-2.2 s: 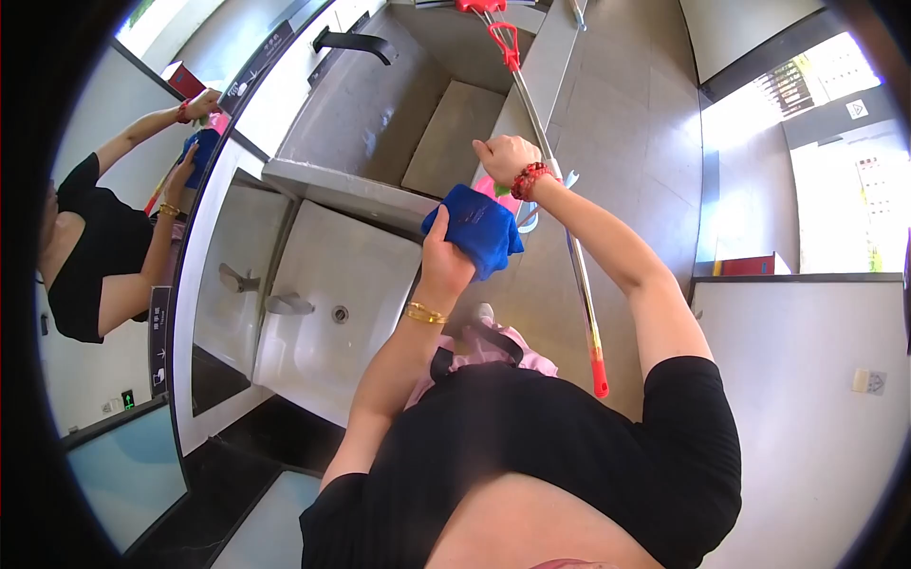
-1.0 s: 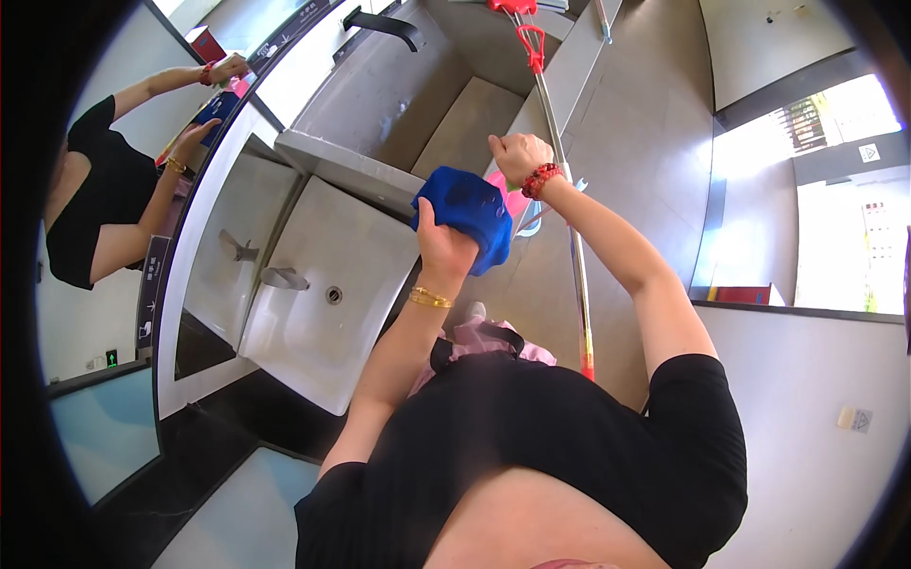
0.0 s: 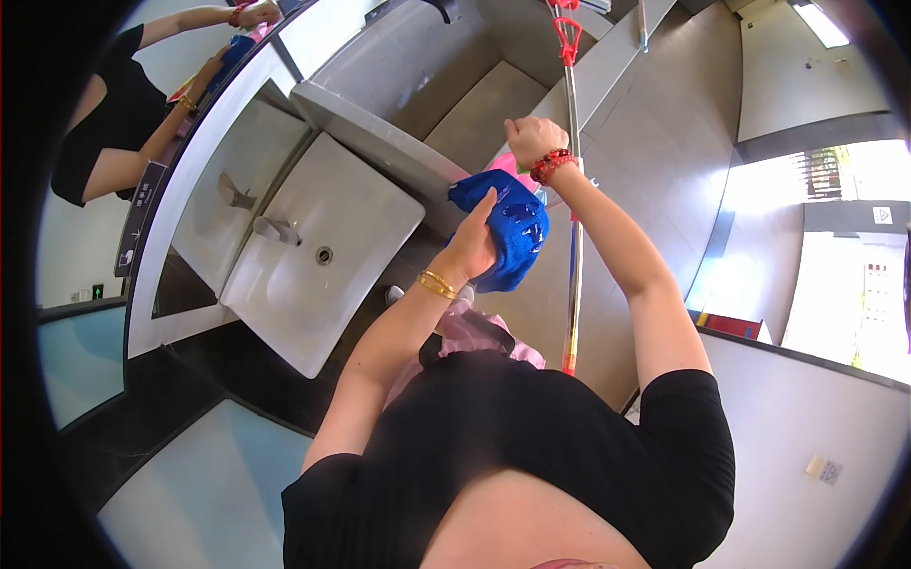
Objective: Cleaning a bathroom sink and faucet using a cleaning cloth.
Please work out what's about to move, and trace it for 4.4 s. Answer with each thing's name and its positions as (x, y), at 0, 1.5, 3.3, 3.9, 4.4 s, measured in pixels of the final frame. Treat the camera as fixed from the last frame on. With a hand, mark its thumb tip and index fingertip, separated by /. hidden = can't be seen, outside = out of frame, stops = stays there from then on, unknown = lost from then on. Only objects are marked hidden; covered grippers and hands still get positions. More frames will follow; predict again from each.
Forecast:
blue cleaning cloth: (510, 228) (290, 244) (306, 233) (305, 234) (354, 241)
crumpled brown paper towel: hidden (481, 250) (484, 364) stops
left hand: (492, 188)/(524, 198) (289, 262)/(312, 240) (318, 209)/(300, 215) (311, 203)/(291, 213) (400, 241)/(397, 233)
right hand: (509, 122)/(519, 139) (488, 200)/(479, 223) (478, 336)/(476, 353) (481, 331)/(479, 349) (474, 340)/(474, 356)

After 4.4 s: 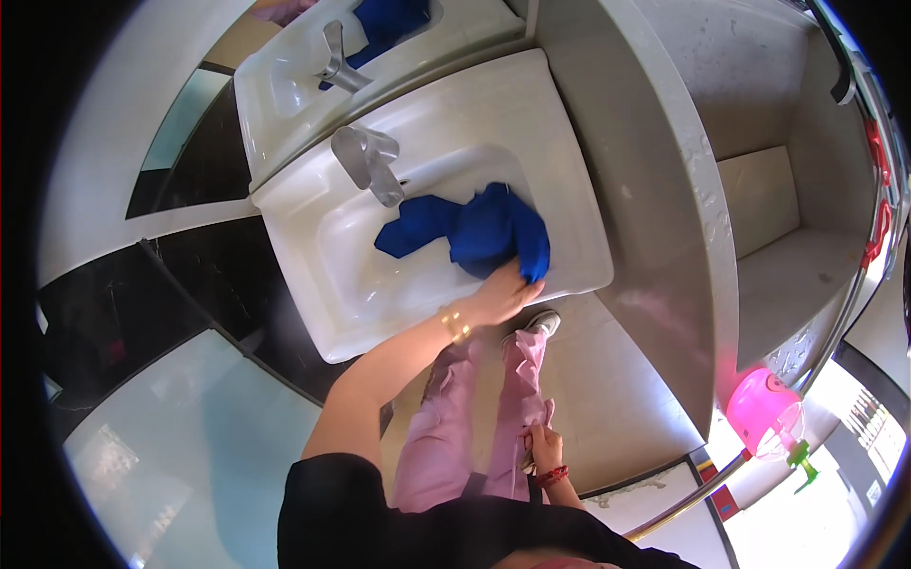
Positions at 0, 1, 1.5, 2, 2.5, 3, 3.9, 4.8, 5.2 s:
blue cleaning cloth: (478, 230) (443, 193) (383, 223) (367, 246) (422, 222) (443, 249) (445, 231) (444, 254) (463, 253)
crumpled brown paper towel: (528, 451) (529, 441) (516, 446) (516, 452) (506, 456) (498, 450) stops
left hand: (543, 282)/(544, 260) (485, 198)/(482, 176) (428, 211)/(420, 191) (396, 241)/(385, 216) (487, 243)/(493, 217) (562, 253)/(539, 228) (539, 224)/(514, 198) (526, 336)/(505, 290) (551, 332)/(554, 275)
right hand: (535, 424)/(523, 437) (538, 414)/(526, 424) (526, 420)/(514, 430) (528, 425)/(515, 435) (511, 424)/(502, 437) (505, 423)/(494, 431) (516, 419)/(504, 430) stops

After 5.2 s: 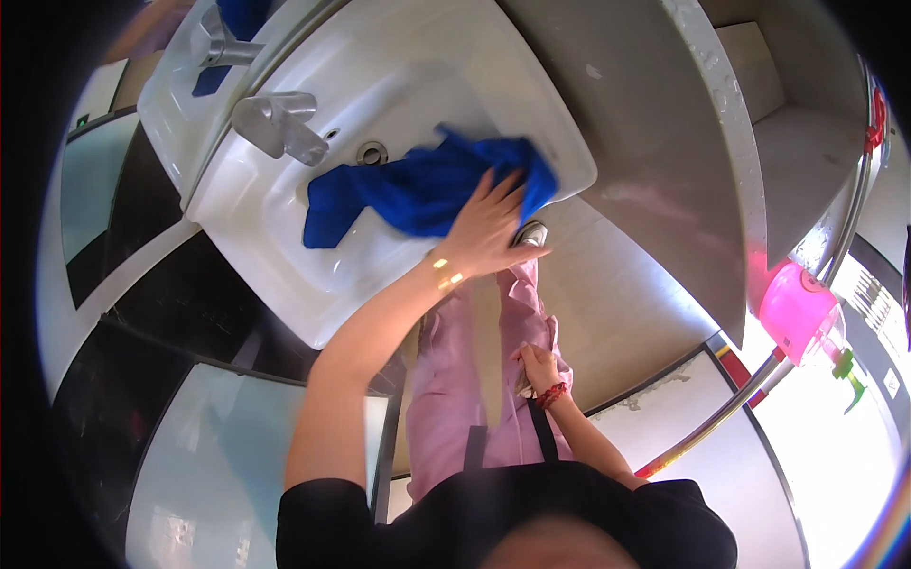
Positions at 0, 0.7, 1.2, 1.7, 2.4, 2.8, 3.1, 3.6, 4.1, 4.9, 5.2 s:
blue cleaning cloth: (427, 186) (466, 160) (378, 71) (365, 107) (317, 173) (335, 247) (302, 212) (376, 238) (437, 191) (359, 226) (395, 185)
crumpled brown paper towel: (524, 381) (537, 381) (540, 378) (552, 375) (539, 383) (504, 384) (516, 380) (533, 377) (539, 320) (358, 324) (354, 344)
left hand: (546, 250)/(535, 186) (569, 221)/(574, 174) (458, 52)/(416, 26) (418, 79)/(366, 79) (322, 156)/(283, 137) (330, 264)/(292, 258) (284, 201)/(252, 204) (413, 279)/(383, 264) (435, 220)/(408, 234) (362, 331)/(359, 318) (353, 346)/(356, 335)
right hand: (524, 345)/(516, 358) (538, 349)/(530, 361) (541, 349)/(533, 361) (553, 339)/(546, 354) (539, 352)/(530, 362) (500, 349)/(496, 363) (510, 346)/(506, 361) (528, 341)/(523, 357) (543, 286)/(525, 292) (382, 296)/(382, 266) (377, 224)/(384, 212)

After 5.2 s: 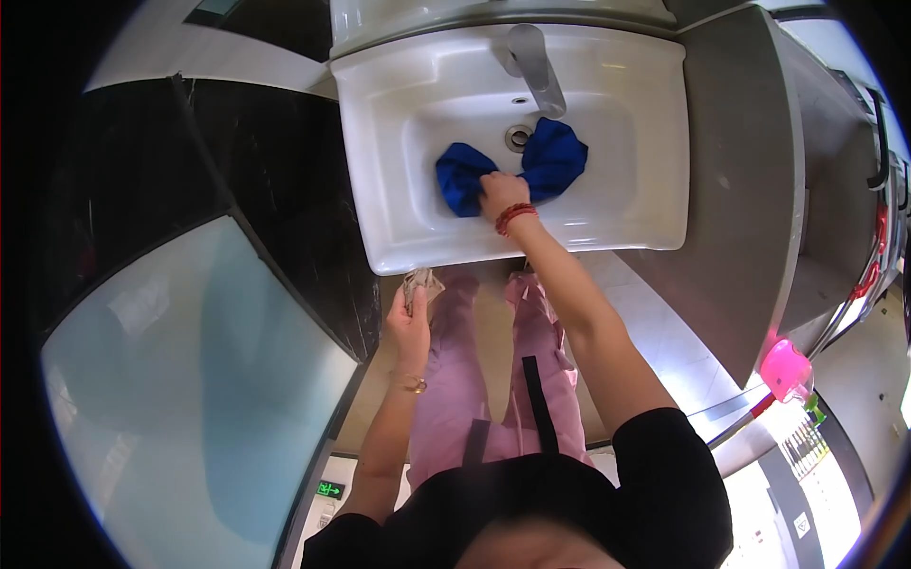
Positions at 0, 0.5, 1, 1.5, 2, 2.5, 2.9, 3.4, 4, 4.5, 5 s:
blue cleaning cloth: (510, 172) (599, 157) (485, 201) (447, 187) (446, 93) (469, 132) (452, 142) (464, 144) (478, 90) (458, 167) (534, 140)
crumpled brown paper towel: (420, 287) (370, 245) (389, 239) (390, 231) (386, 232) (378, 245) (393, 235) (397, 235) (394, 237) (396, 236) (405, 232)
left hand: (421, 289)/(422, 280) (374, 248)/(369, 237) (392, 246)/(384, 231) (392, 241)/(385, 226) (383, 238)/(378, 229) (384, 245)/(377, 235) (388, 241)/(383, 233) (392, 239)/(388, 229) (387, 241)/(381, 232) (388, 240)/(381, 230) (394, 237)/(388, 227)
right hand: (477, 195)/(486, 188) (595, 178)/(606, 161) (461, 231)/(470, 221) (412, 197)/(427, 185) (426, 96)/(425, 92) (462, 116)/(462, 128) (407, 132)/(426, 137) (421, 131)/(430, 141) (441, 91)/(464, 92) (415, 197)/(417, 188) (479, 131)/(486, 125)

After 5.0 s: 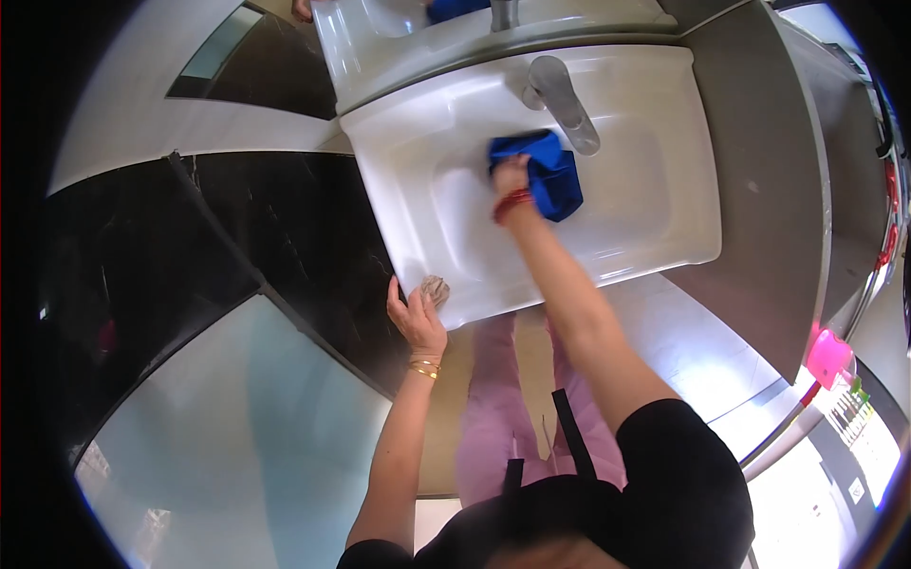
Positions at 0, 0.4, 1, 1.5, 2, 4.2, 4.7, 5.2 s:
blue cleaning cloth: (541, 171) (492, 236) (517, 226) (615, 181) (532, 123) (685, 250) (636, 282) (674, 314)
crumpled brown paper towel: (434, 292) (416, 306) (419, 300) (411, 302) (409, 303) (820, 238) stops
left hand: (424, 298)/(416, 289) (411, 309)/(404, 300) (413, 305)/(405, 295) (404, 306)/(394, 295) (400, 309)/(391, 297) (655, 288)/(659, 253) (622, 227)/(648, 220) (665, 235)/(638, 220)
right hand: (486, 173)/(491, 165) (478, 272)/(469, 256) (504, 260)/(499, 254) (603, 187)/(598, 180) (497, 148)/(501, 129) (680, 234)/(652, 218) (686, 273)/(652, 238) (734, 362)/(733, 320)

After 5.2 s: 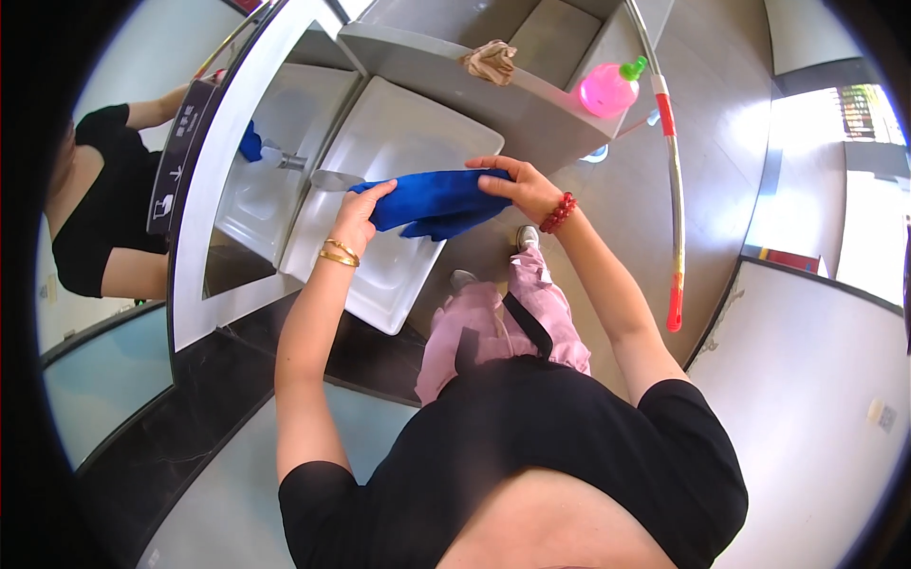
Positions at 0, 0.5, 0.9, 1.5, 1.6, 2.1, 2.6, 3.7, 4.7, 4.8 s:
blue cleaning cloth: (437, 201) (552, 182) (592, 171) (605, 119) (601, 121) (610, 130) (489, 175) (402, 149) (406, 160) (406, 157)
left hand: (397, 179)/(395, 183) (542, 200)/(542, 168) (572, 126)/(589, 133) (587, 92)/(599, 86) (581, 96)/(593, 89) (582, 107)/(602, 101) (456, 168)/(480, 157) (367, 310)/(350, 311) (351, 308)/(338, 318) (351, 306)/(338, 316)
right hand: (483, 183)/(471, 167) (585, 155)/(580, 160) (646, 36)/(635, 40) (591, 37)/(589, 57) (589, 38)/(590, 59) (598, 39)/(599, 58) (541, 108)/(514, 121) (369, 175)/(369, 168) (388, 146)/(386, 139) (384, 149)/(383, 144)

